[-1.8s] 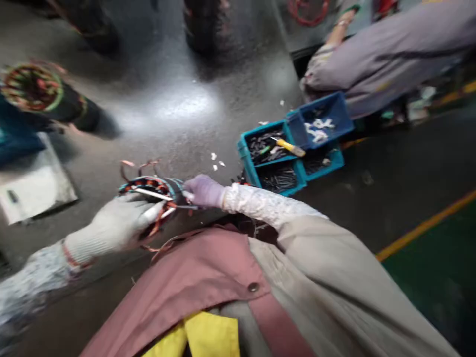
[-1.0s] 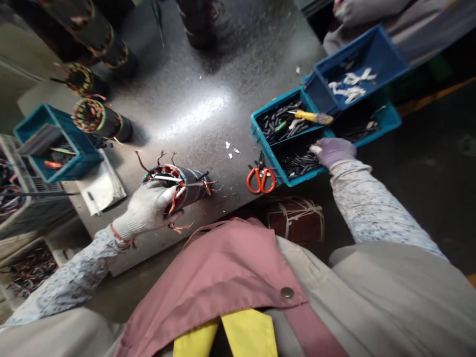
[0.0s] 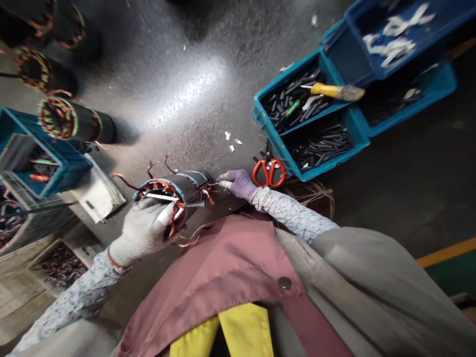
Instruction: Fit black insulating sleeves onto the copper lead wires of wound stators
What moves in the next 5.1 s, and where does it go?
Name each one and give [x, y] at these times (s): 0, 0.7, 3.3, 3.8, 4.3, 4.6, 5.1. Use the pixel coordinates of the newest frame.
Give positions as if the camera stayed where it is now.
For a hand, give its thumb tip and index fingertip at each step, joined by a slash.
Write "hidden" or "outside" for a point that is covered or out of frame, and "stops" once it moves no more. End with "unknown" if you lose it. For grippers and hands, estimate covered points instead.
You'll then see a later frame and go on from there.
wound stator with white sleeves: [161, 205] [155, 208] [161, 207] [141, 220] [117, 236] [118, 219] [134, 232]
wound stator with white sleeves: [187, 192] [187, 192] hidden hidden hidden [174, 202] [180, 203]
black insulating sleeve: [195, 204] [183, 216] hidden hidden hidden hidden hidden
black insulating sleeve: [216, 183] [205, 187] hidden hidden hidden hidden hidden
right hand: [217, 184]/[211, 183] [209, 188]/[207, 192] [189, 214]/[178, 198] unknown

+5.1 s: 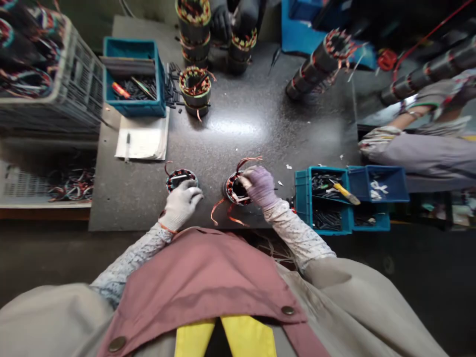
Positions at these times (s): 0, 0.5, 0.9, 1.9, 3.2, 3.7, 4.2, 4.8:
wound stator with white sleeves: [239, 188] [242, 181] [240, 182] [234, 179] [202, 163] stops
right hand: [242, 173]/[238, 174] [243, 196]/[243, 186] [241, 198]/[240, 186] [237, 152]/[229, 159] [245, 196]/[238, 191] [235, 193]/[230, 195] unknown

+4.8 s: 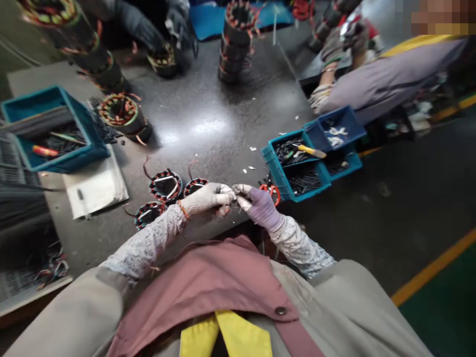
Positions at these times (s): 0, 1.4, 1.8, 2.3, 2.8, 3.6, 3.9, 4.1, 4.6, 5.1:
black marker with green label: [289, 156] [289, 156] [290, 156] [281, 177] [173, 249] [195, 190] [162, 179] [175, 181] [150, 216] [131, 227]
left hand: [239, 203]/[231, 205] [257, 183]/[249, 181] [250, 191]/[242, 190] [272, 215]/[260, 188] [181, 267]/[188, 262] [139, 258]/[156, 254] [135, 261]/[152, 255] [133, 266]/[150, 260] [131, 271]/[148, 262] [128, 267]/[145, 253]
right hand: [238, 198]/[232, 190] [331, 134]/[330, 128] [303, 151]/[298, 149] [284, 179]/[286, 173] [171, 243]/[187, 241] [199, 190]/[206, 190] [162, 181]/[170, 180] [174, 183]/[182, 180] [151, 219]/[160, 214] [126, 226]/[141, 223]

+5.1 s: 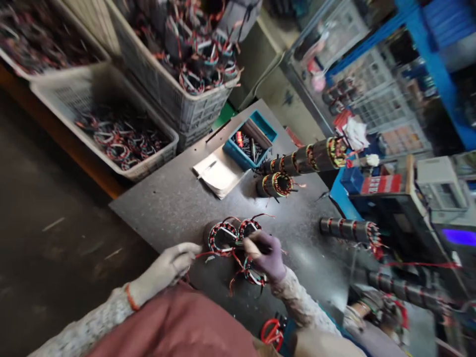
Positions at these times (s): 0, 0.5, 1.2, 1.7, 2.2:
wound stator with white sleeves: [222, 238] [222, 238] [222, 238] [219, 228] hidden
wound stator with white sleeves: [255, 272] [255, 272] [255, 272] [254, 259] [248, 269]
black marker with green label: [251, 246] outside outside hidden hidden
left hand: [198, 249]/[202, 248] [277, 343]/[286, 304] [284, 281]/[278, 263] [219, 246]/[227, 232] unknown
right hand: [243, 235]/[246, 244] [332, 351]/[327, 356] [347, 353]/[344, 354] [267, 266]/[259, 248] [248, 249]/[241, 236]

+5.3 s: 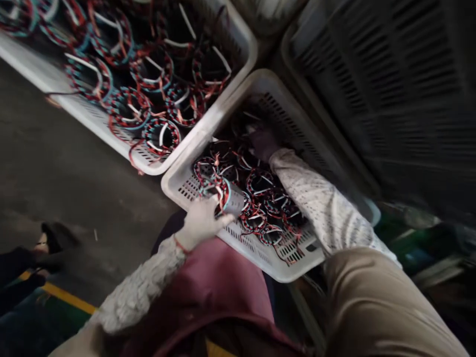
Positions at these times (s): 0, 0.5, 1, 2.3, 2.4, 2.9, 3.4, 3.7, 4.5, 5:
right hand: [246, 147]/[246, 131] [263, 328]/[260, 321] outside unknown

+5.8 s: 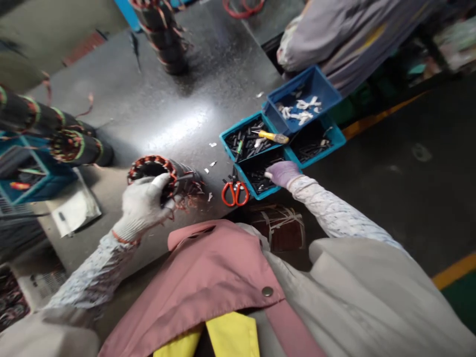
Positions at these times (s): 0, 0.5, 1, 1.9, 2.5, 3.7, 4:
black insulating sleeve: hidden [194, 179] [201, 182] [197, 187] [185, 186] [191, 174] [198, 179]
left hand: [176, 195]/[167, 176] [178, 196]/[176, 178] [180, 198]/[180, 179] [176, 201]/[179, 183] [168, 201]/[169, 182] [178, 195]/[171, 177] [178, 197]/[172, 177]
right hand: [265, 174]/[268, 177] [198, 174]/[201, 178] [204, 176]/[201, 174] [192, 181]/[198, 183] [182, 178]/[184, 185] [199, 185]/[198, 183] [202, 182]/[199, 181]

